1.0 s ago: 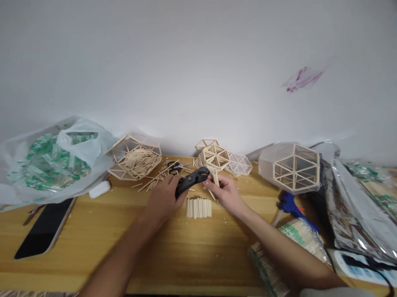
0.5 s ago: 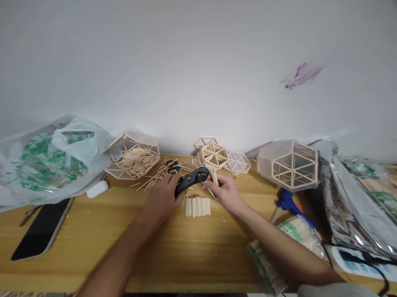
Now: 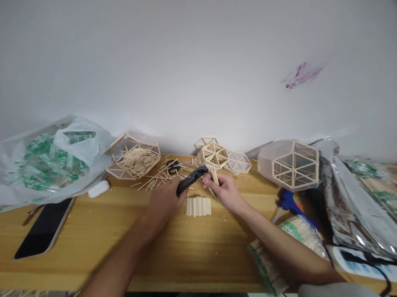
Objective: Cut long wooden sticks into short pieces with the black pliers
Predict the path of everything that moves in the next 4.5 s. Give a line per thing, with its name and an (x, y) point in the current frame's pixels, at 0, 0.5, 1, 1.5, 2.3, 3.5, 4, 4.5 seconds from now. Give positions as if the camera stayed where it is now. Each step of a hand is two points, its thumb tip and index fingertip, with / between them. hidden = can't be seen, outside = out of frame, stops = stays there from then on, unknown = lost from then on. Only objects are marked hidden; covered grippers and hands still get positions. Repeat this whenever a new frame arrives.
black pliers: (192, 178) (183, 173) (169, 169) (152, 165) (159, 167) (184, 175) (177, 172) (182, 173)
thin wooden stick: (211, 192) (201, 188) (195, 183) (188, 172) (190, 180) (199, 174) (195, 172) (196, 169)
short thick wooden measuring piece: (215, 177) (214, 176) (215, 175) (206, 176) (205, 184) (205, 180) (204, 179) (201, 175)
left hand: (184, 187)/(180, 188) (193, 185)/(190, 190) (189, 186)/(185, 178) (173, 170)/(170, 172) (179, 173)/(174, 176) (178, 182)/(178, 179) (177, 181)/(178, 178) (179, 180)/(178, 173)
right hand: (202, 179)/(205, 188) (202, 179)/(205, 175) (202, 176)/(208, 178) (204, 173)/(201, 186) (197, 185)/(207, 194) (201, 181)/(206, 190) (201, 180)/(209, 190) (202, 177)/(202, 185)

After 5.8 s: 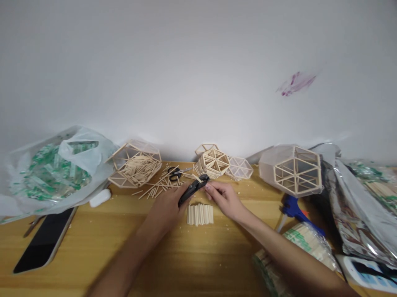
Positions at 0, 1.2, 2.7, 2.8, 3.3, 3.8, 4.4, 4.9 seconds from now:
black pliers: (194, 187) (181, 179) (193, 189) (193, 190) (195, 192) (196, 199) (180, 177) (182, 178)
thin wooden stick: (197, 178) hidden (200, 187) (200, 187) (204, 191) (205, 192) (202, 187) (202, 200)
left hand: (190, 196)/(194, 185) (179, 184)/(175, 192) (189, 195)/(186, 198) (189, 195)/(185, 200) (192, 197)/(185, 200) (197, 202)/(186, 205) (178, 182)/(173, 194) (180, 183)/(175, 193)
right hand: (205, 185)/(213, 200) (206, 187)/(204, 187) (203, 190)/(206, 200) (203, 190)/(206, 200) (209, 188)/(201, 183) (202, 190)/(204, 193) (201, 187)/(201, 189) (200, 196)/(203, 196)

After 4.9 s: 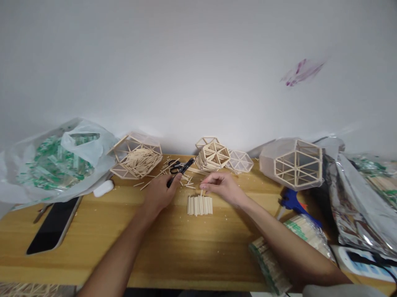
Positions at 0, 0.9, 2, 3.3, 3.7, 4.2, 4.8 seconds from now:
black pliers: (182, 171) (183, 172) (172, 159) (165, 163) (190, 175) (196, 178) (195, 179)
thin wooden stick: (202, 191) (196, 199) hidden hidden hidden hidden hidden
long wooden stick: hidden (210, 175) (203, 173) (227, 212) (226, 201) (228, 201) hidden
left hand: (180, 175)/(175, 185) (181, 175)/(175, 186) (168, 169)/(175, 175) (158, 169)/(170, 169) (184, 183)/(186, 177) (188, 186)/(190, 181) (188, 185)/(187, 183)
right hand: (200, 187)/(202, 187) (194, 195)/(196, 197) (214, 180)/(214, 180) (210, 172)/(209, 180) (203, 179)/(205, 178) (204, 179)/(205, 179) (204, 180)/(207, 181)

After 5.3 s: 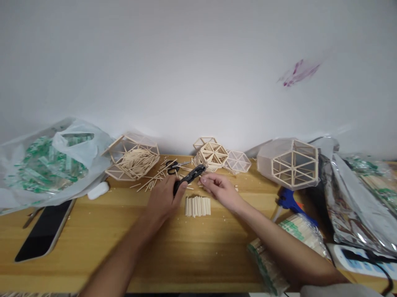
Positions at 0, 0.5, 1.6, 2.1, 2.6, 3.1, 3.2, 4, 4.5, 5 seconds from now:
black pliers: (190, 177) (191, 177) (189, 175) (190, 176) (189, 176) (183, 170) (183, 168) (136, 160) (134, 161) (128, 160)
long wooden stick: hidden (218, 197) (222, 202) (222, 202) (222, 202) (217, 197) (218, 197) (180, 170) (179, 176) (173, 175)
left hand: (184, 183)/(180, 185) (184, 184)/(181, 186) (182, 181)/(178, 180) (184, 183)/(177, 182) (183, 183)/(177, 186) (176, 176)/(175, 185) (176, 176)/(174, 186) (154, 168)/(158, 167) (152, 165)/(156, 167) (147, 163)/(150, 165)
right hand: (200, 179)/(201, 187) (201, 179)/(203, 190) (202, 175)/(200, 181) (202, 176)/(204, 187) (202, 177)/(201, 186) (202, 176)/(196, 172) (203, 176)/(197, 171) (204, 180)/(206, 184) (204, 185)/(204, 186) (199, 184)/(199, 188)

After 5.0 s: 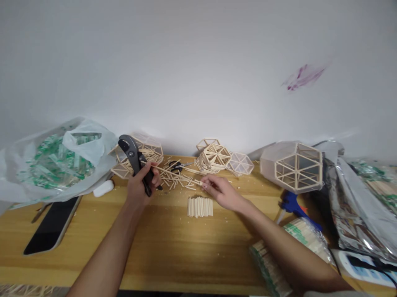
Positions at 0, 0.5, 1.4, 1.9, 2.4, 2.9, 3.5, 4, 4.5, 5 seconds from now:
black pliers: (135, 159) (131, 159) (123, 162) (128, 162) (129, 160) (131, 161) stops

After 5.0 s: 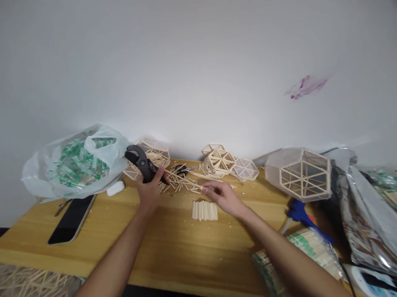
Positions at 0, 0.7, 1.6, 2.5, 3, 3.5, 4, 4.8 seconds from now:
black pliers: (143, 165) (160, 169) (187, 177) (198, 182) (198, 183) (197, 184) (196, 184) (190, 179)
short thick wooden measuring piece: (200, 188) (201, 188) (210, 177) hidden hidden hidden hidden (207, 184)
long wooden stick: (182, 179) (184, 179) (195, 160) (189, 164) (189, 163) (189, 164) (189, 164) (183, 162)
left hand: (164, 166)/(162, 171) (177, 171)/(178, 179) (187, 183)/(185, 173) (195, 191)/(197, 174) (194, 191)/(199, 175) (193, 191)/(199, 177) (193, 191)/(197, 179) (190, 184)/(182, 192)
right hand: (202, 189)/(200, 190) (202, 190)/(200, 189) (211, 181)/(206, 180) (209, 182)/(204, 184) (210, 182)/(209, 192) (209, 183)/(208, 192) (208, 183)/(209, 195) (210, 187)/(208, 186)

